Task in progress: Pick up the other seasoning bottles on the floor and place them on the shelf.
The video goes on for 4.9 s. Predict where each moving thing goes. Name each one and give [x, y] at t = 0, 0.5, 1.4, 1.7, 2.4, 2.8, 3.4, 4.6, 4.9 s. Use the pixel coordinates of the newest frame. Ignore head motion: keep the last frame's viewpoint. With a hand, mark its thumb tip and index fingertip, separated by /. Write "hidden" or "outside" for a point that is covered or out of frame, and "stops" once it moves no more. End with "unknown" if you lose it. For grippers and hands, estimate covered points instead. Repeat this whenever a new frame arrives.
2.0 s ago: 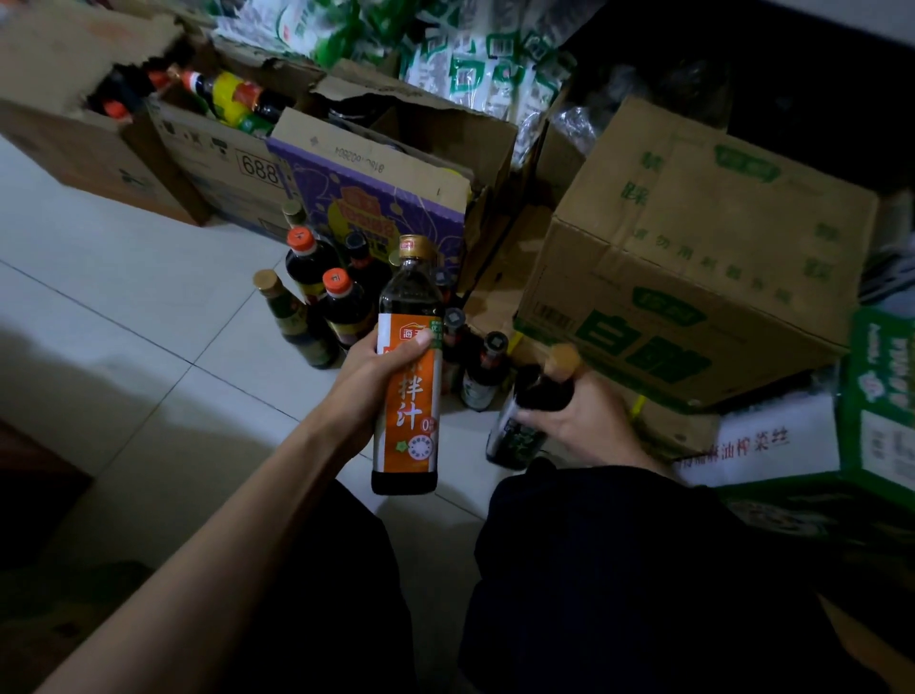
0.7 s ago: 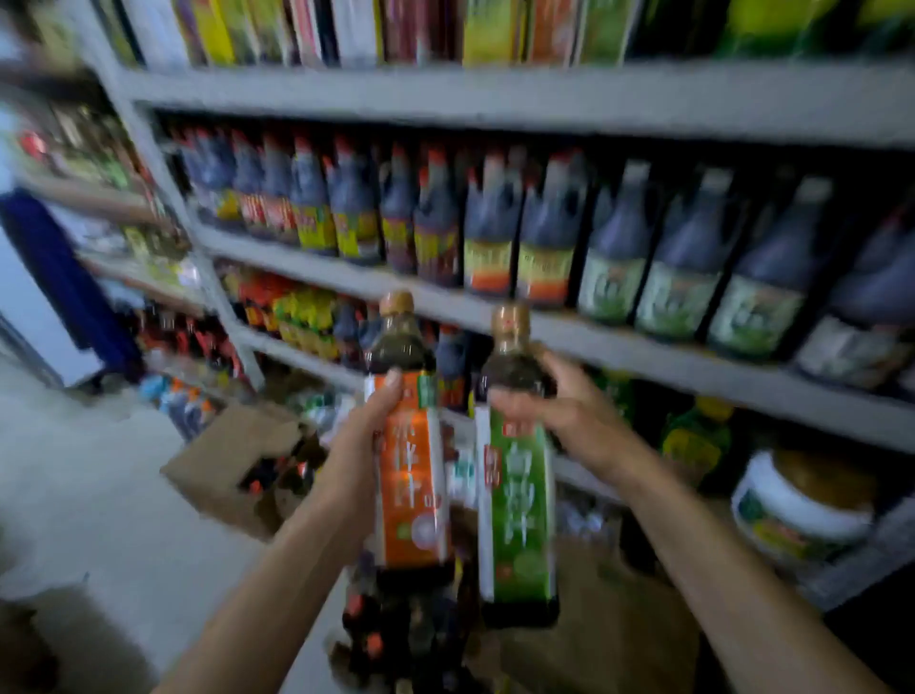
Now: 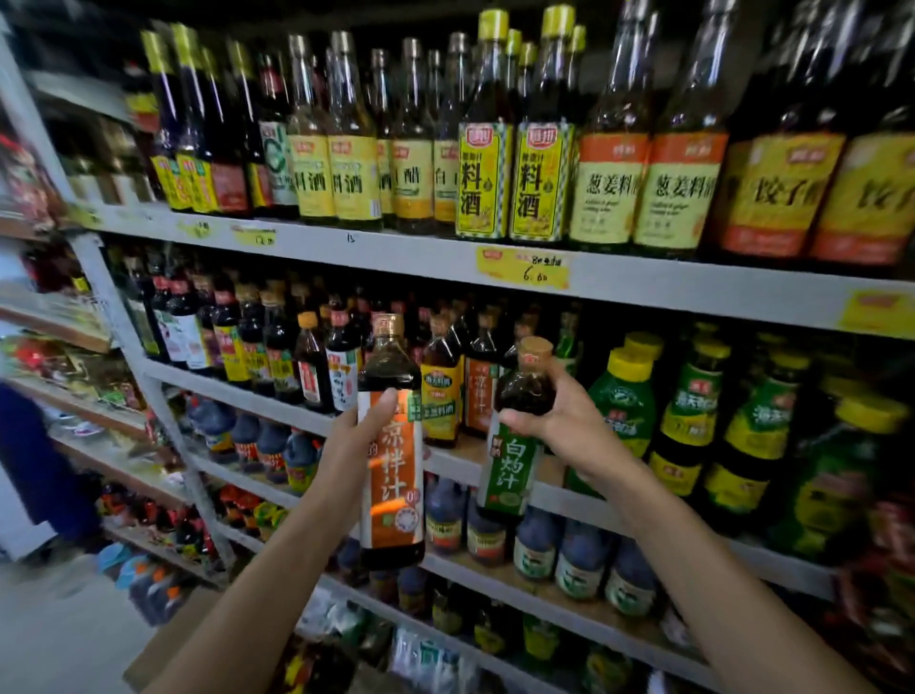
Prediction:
orange-label sauce bottle: [390, 451] [363, 411] [435, 395] [447, 383] [473, 381] [472, 393] [475, 394] hidden hidden
green-label sauce bottle: [516, 436] [513, 403] [513, 403] [506, 395] stops
left hand: [403, 400]/[407, 409] [365, 368]/[375, 373] [442, 357]/[445, 356] [461, 359]/[457, 347] [475, 379]/[467, 366] [431, 385]/[414, 370] [431, 390]/[433, 376] outside outside
right hand: [494, 409]/[513, 362] [498, 377]/[519, 347] [498, 383]/[534, 361] [509, 361]/[540, 341] [455, 323]/[472, 333] [460, 339]/[477, 350] [467, 340]/[482, 346] outside outside

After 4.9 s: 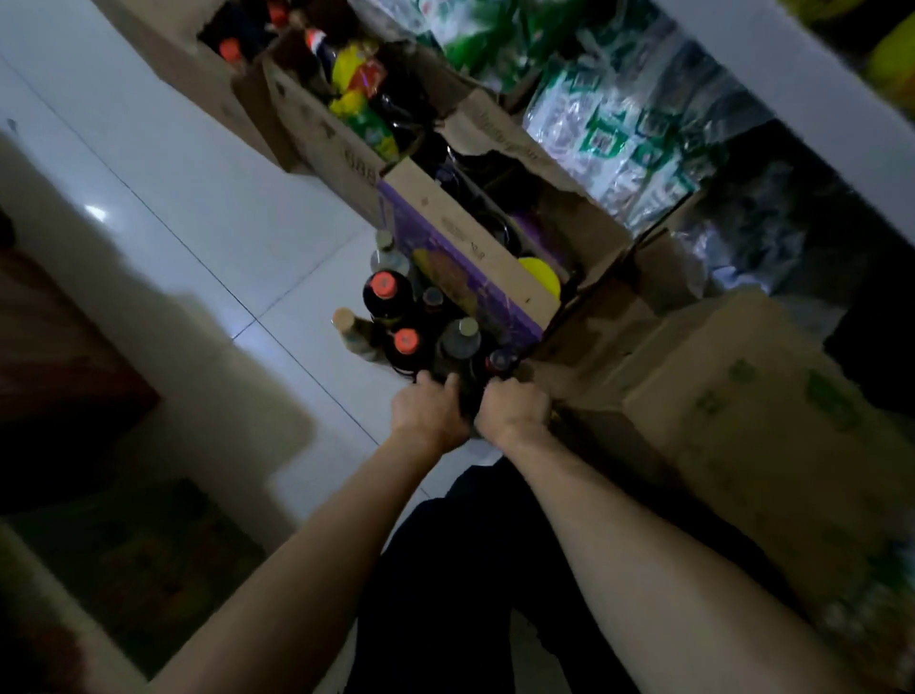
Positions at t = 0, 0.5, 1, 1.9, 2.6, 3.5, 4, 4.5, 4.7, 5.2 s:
left hand: [463, 416]/[449, 382] [417, 420]/[414, 397] unknown

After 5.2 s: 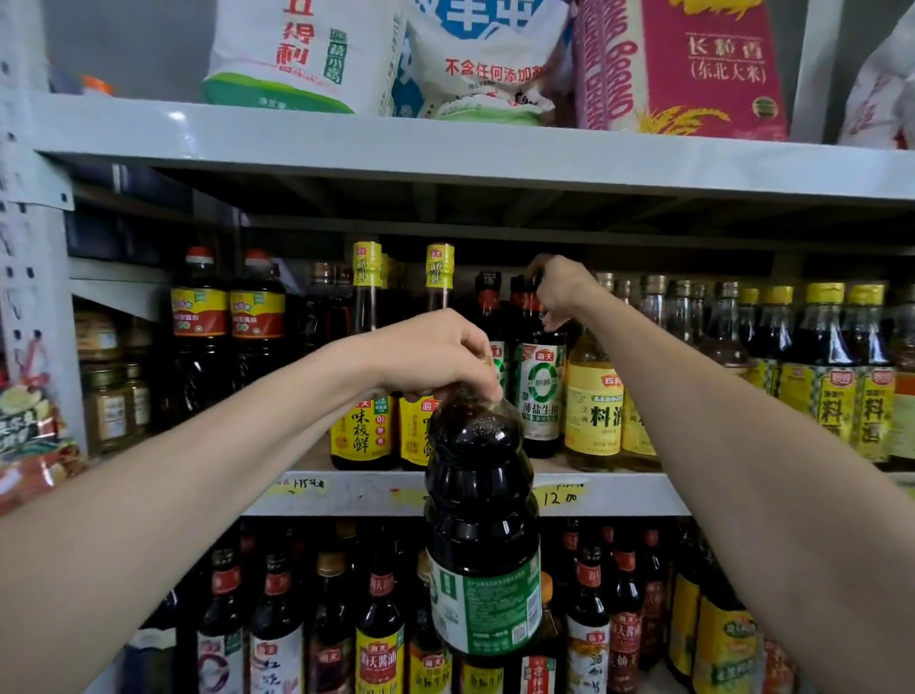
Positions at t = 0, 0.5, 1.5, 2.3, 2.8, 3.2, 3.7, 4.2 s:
large soy sauce jug with red handle: [482, 522] [458, 526] [371, 547] [250, 338] [284, 361] [278, 359] hidden hidden
left hand: [500, 392]/[482, 389] [485, 401]/[467, 399] [346, 588]/[351, 508] [250, 398]/[253, 348] [274, 416]/[286, 376] [263, 399]/[245, 359] outside outside
right hand: [540, 304]/[534, 287] [486, 421]/[490, 386] [397, 462]/[370, 434] [216, 327]/[284, 284] [265, 349]/[328, 308] [272, 385]/[275, 366] outside outside

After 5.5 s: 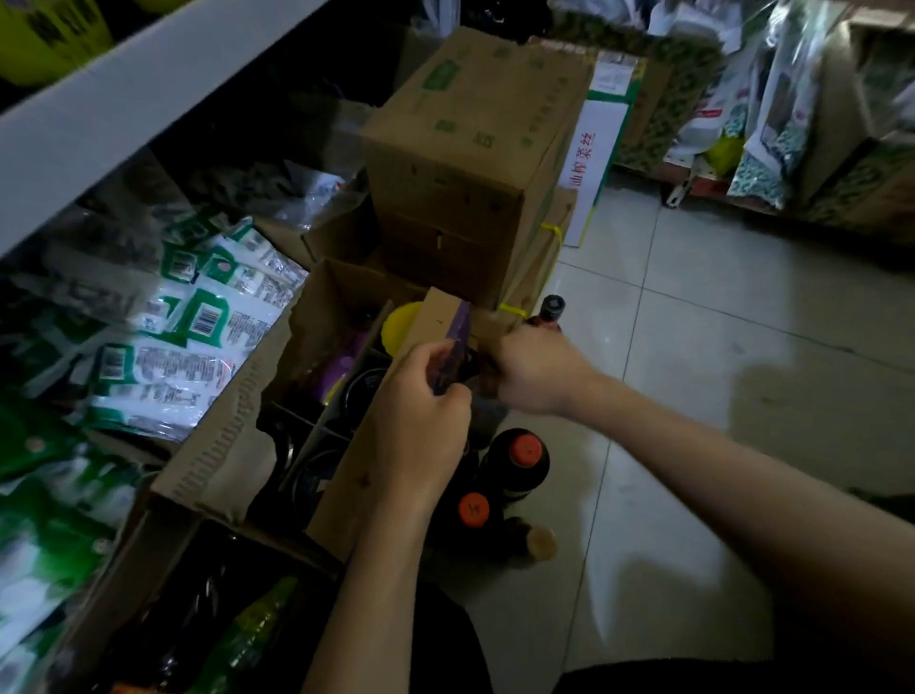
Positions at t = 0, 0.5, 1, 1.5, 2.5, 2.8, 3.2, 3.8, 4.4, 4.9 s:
clear vinegar bottle with yellow label: hidden [522, 352] [364, 360] [375, 362] hidden hidden hidden hidden hidden hidden
soy sauce bottle with green and white label: hidden hidden [483, 379] [526, 346] hidden hidden hidden hidden hidden hidden
left hand: [459, 380]/[458, 339] [551, 397]/[539, 335] [377, 368]/[419, 366] [378, 364]/[419, 366] unknown
right hand: [483, 381]/[497, 372] [549, 67]/[548, 140] [472, 382]/[474, 353] [498, 295]/[512, 303] unknown

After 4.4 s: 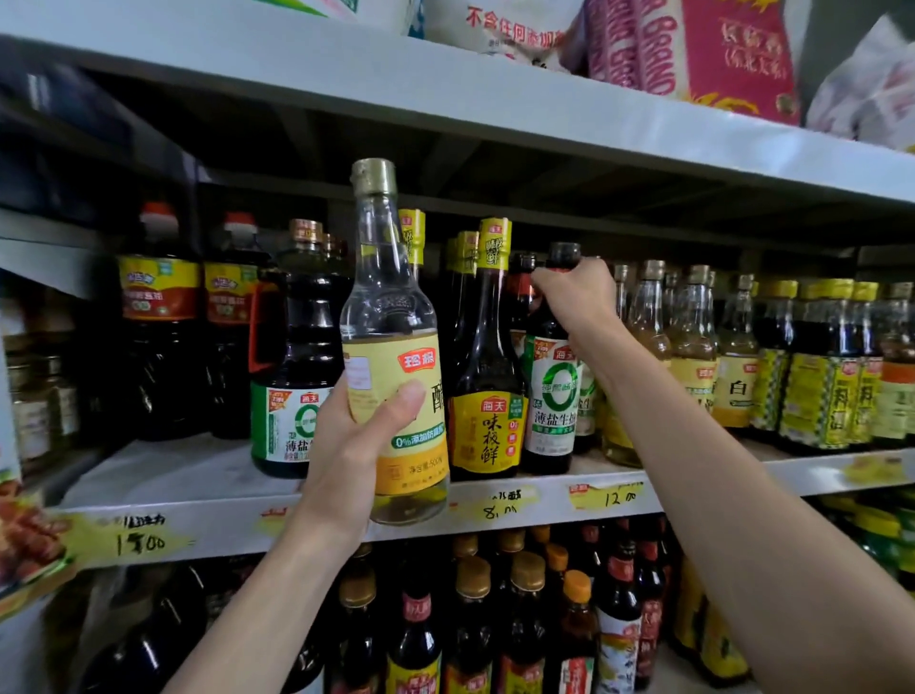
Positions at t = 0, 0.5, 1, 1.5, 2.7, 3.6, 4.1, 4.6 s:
clear vinegar bottle with yellow label: [395, 365] [407, 371] [480, 364] [885, 434] [752, 364] [732, 366] [765, 370] hidden
left hand: [417, 390]/[422, 358] [430, 402]/[430, 364] [494, 385]/[512, 376] outside/[846, 430] [654, 427]/[636, 449] [647, 432]/[632, 456] [649, 436]/[631, 454] outside
right hand: [535, 276]/[535, 287] [526, 265]/[551, 274] [589, 328]/[580, 327] outside/[874, 359] [737, 331]/[747, 325] [720, 341]/[729, 337] [767, 382]/[795, 357] outside

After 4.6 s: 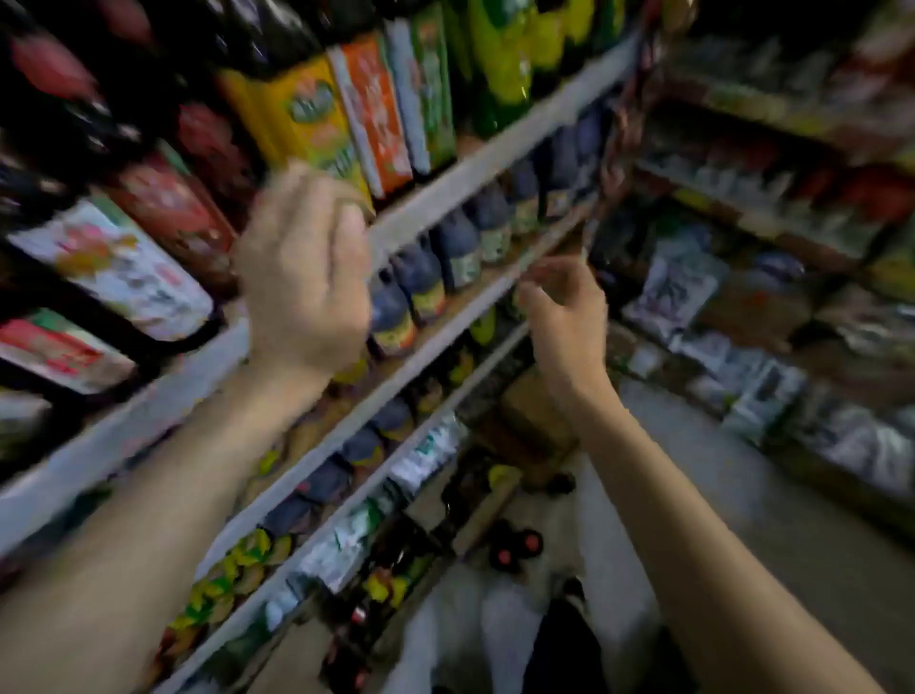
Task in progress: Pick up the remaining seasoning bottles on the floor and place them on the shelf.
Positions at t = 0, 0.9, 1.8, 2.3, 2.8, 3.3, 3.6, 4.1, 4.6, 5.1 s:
soy sauce bottle with green and white label: [558, 484] [559, 489] [557, 497] [530, 510] [538, 505] [566, 458] hidden hidden hidden hidden
red-capped dark soy sauce bottle: [528, 544] [528, 544] [528, 544] [528, 544] [571, 519] [602, 452] [544, 451] hidden hidden hidden
left hand: [317, 190]/[335, 223] [537, 492]/[539, 487] [564, 495]/[569, 505] [534, 504]/[539, 509] [539, 496]/[545, 500] [549, 418]/[564, 416] [344, 378]/[438, 346] unknown
right hand: [526, 280]/[531, 269] [564, 477]/[572, 471] [539, 541]/[539, 526] [515, 545]/[520, 526] [574, 492]/[582, 501] [595, 376]/[626, 399] [486, 257]/[545, 243] unknown

